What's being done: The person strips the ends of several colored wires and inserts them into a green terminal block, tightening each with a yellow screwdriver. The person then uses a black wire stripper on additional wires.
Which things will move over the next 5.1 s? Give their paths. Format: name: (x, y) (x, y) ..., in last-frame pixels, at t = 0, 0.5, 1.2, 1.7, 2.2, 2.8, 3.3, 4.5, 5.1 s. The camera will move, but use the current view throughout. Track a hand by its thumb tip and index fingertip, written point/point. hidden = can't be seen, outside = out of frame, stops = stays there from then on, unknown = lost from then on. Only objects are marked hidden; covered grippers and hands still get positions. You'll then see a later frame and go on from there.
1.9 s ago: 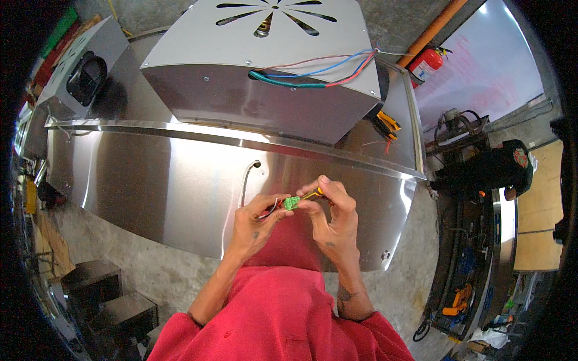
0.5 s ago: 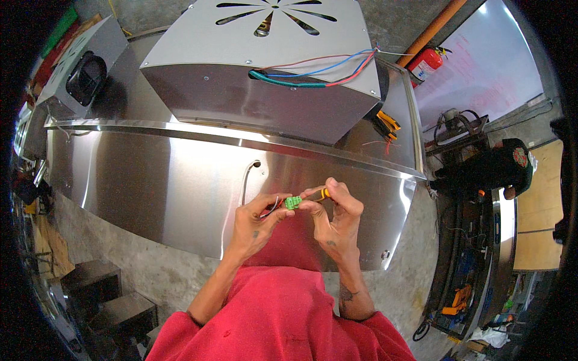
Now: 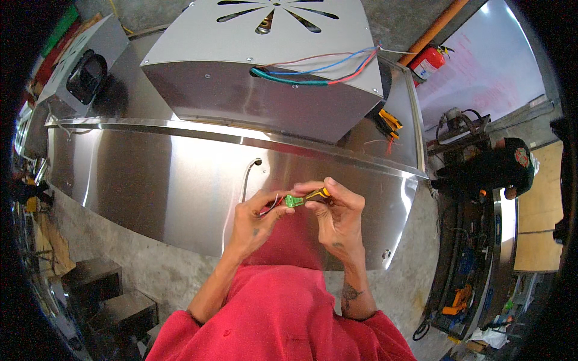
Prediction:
yellow and black screwdriver: (318, 193) (323, 194) (353, 181) (322, 190) (320, 188) (317, 186) (317, 186) (312, 186) (312, 185)
gray cable with colored wire ends: (266, 211) (266, 212) (266, 208) (269, 211) (267, 195) (262, 194) stops
left hand: (289, 211)/(289, 196) (290, 211)/(290, 197) (290, 206)/(287, 190) (290, 208)/(287, 188) (282, 196)/(279, 189) (273, 195)/(269, 186) (270, 193)/(268, 185) (275, 203)/(275, 197) (268, 198)/(270, 192)
right hand: (307, 203)/(327, 179) (312, 202)/(331, 179) (334, 187)/(356, 162) (303, 191)/(325, 168) (305, 191)/(318, 172) (305, 189)/(315, 173) (305, 188)/(314, 173) (304, 187)/(308, 171) (302, 188)/(309, 170)

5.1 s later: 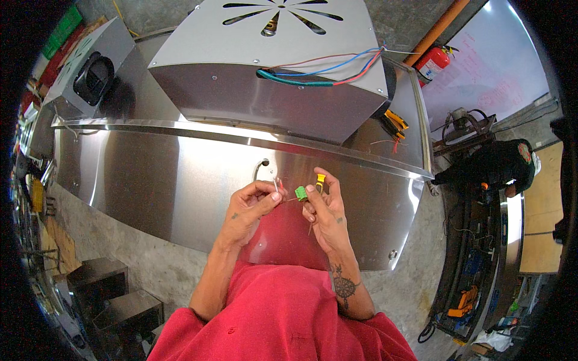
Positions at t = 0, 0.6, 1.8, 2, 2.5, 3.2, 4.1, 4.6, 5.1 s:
yellow and black screwdriver: (320, 185) (317, 186) (313, 191) (312, 191) (320, 186) (317, 187) (339, 181) (325, 188) (315, 183)
gray cable with colored wire ends: (268, 196) (268, 193) (265, 207) (266, 208) (271, 201) (272, 203) (274, 207) (277, 206) (277, 203)
left hand: (276, 197)/(278, 192) (275, 193)/(276, 184) (274, 207)/(275, 201) (274, 206)/(275, 201) (280, 198)/(281, 191) (289, 204)/(286, 188) (294, 211)/(292, 193) (296, 209)/(295, 193) (299, 203)/(299, 187)
right hand: (310, 188)/(317, 170) (306, 188)/(314, 172) (301, 195)/(310, 177) (301, 195)/(310, 177) (301, 191)/(318, 169) (300, 192)/(314, 170) (322, 189)/(355, 164) (314, 195)/(334, 172) (308, 193)/(318, 167)

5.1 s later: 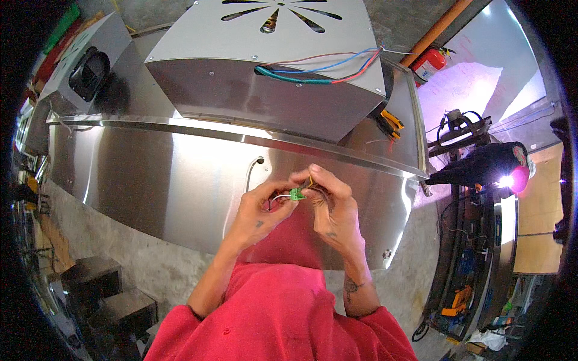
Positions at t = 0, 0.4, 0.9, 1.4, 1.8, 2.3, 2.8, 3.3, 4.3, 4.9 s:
yellow and black screwdriver: (309, 182) (313, 175) (312, 177) (311, 177) (310, 181) (316, 184) (316, 186) (319, 184) (367, 186) (324, 190)
right hand: (302, 192)/(312, 166) (306, 187)/(317, 160) (307, 189)/(316, 160) (309, 188)/(314, 162) (308, 190)/(311, 167) (307, 191)/(319, 169) (309, 193)/(318, 172) (303, 193)/(325, 170) (337, 184)/(363, 164) (307, 190)/(323, 166)

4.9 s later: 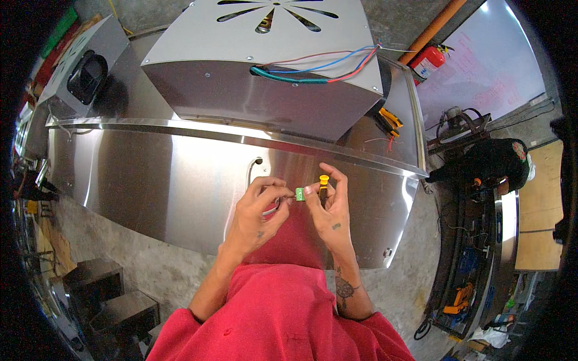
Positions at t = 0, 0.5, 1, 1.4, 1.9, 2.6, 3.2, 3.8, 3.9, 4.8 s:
gray cable with colored wire ends: (271, 209) (273, 207) (282, 200) (274, 211) (275, 205) (274, 199) (276, 207) (273, 207) (273, 206) (272, 199)
left hand: (287, 204)/(290, 189) (286, 202)/(286, 187) (278, 205)/(279, 197) (285, 211)/(281, 205) (284, 206)/(279, 201) (264, 190)/(264, 190) (274, 198)/(279, 197) (266, 191)/(269, 193) stops

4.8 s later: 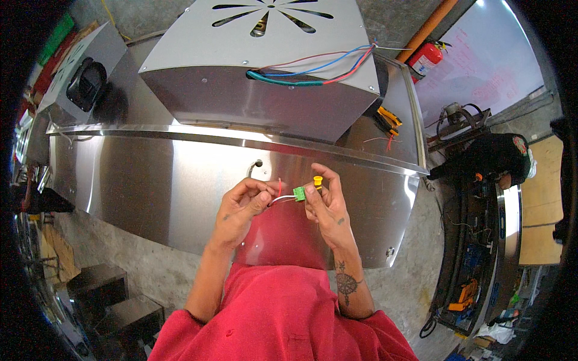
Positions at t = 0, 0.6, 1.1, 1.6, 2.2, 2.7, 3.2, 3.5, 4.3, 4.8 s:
gray cable with colored wire ends: (273, 201) (272, 204) (275, 209) (277, 210) (277, 212) (278, 214) (279, 216) (278, 218) (278, 218) (281, 225)
left hand: (267, 194)/(269, 191) (272, 197)/(271, 188) (275, 205)/(275, 198) (277, 205)/(279, 198) (278, 207)/(279, 201) (280, 207)/(279, 201) (282, 208)/(281, 202) (284, 209)/(282, 203) (287, 208)/(286, 194) (287, 217)/(294, 193)
right hand: (309, 187)/(313, 168) (305, 191)/(312, 168) (305, 190)/(311, 169) (307, 190)/(311, 170) (305, 191)/(310, 169) (303, 194)/(310, 169) (301, 196)/(309, 169) (300, 197)/(309, 170) (298, 199)/(305, 173) (297, 199)/(302, 179)

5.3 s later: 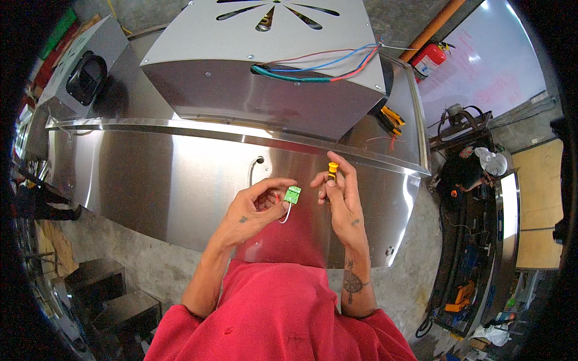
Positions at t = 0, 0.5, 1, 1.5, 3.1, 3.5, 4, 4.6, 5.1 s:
green terminal block: (293, 194) (292, 196) (295, 199) stops
yellow and black screwdriver: (332, 174) (344, 184) (336, 185) (324, 192) (313, 200) (314, 193) stops
left hand: (288, 208)/(290, 184) (288, 208)/(290, 185) (287, 211)/(294, 189) (287, 215)/(297, 194) (290, 217)/(295, 196) (289, 211)/(294, 190) (287, 211)/(293, 192) (290, 213)/(295, 191) (292, 212)/(298, 194)
right hand: (329, 182)/(331, 154) (336, 189)/(360, 160) (326, 192)/(354, 165) (324, 197)/(335, 176) (307, 208)/(311, 187) (311, 200)/(314, 180) (311, 199)/(321, 179) (310, 199)/(313, 177) (306, 199)/(307, 178)

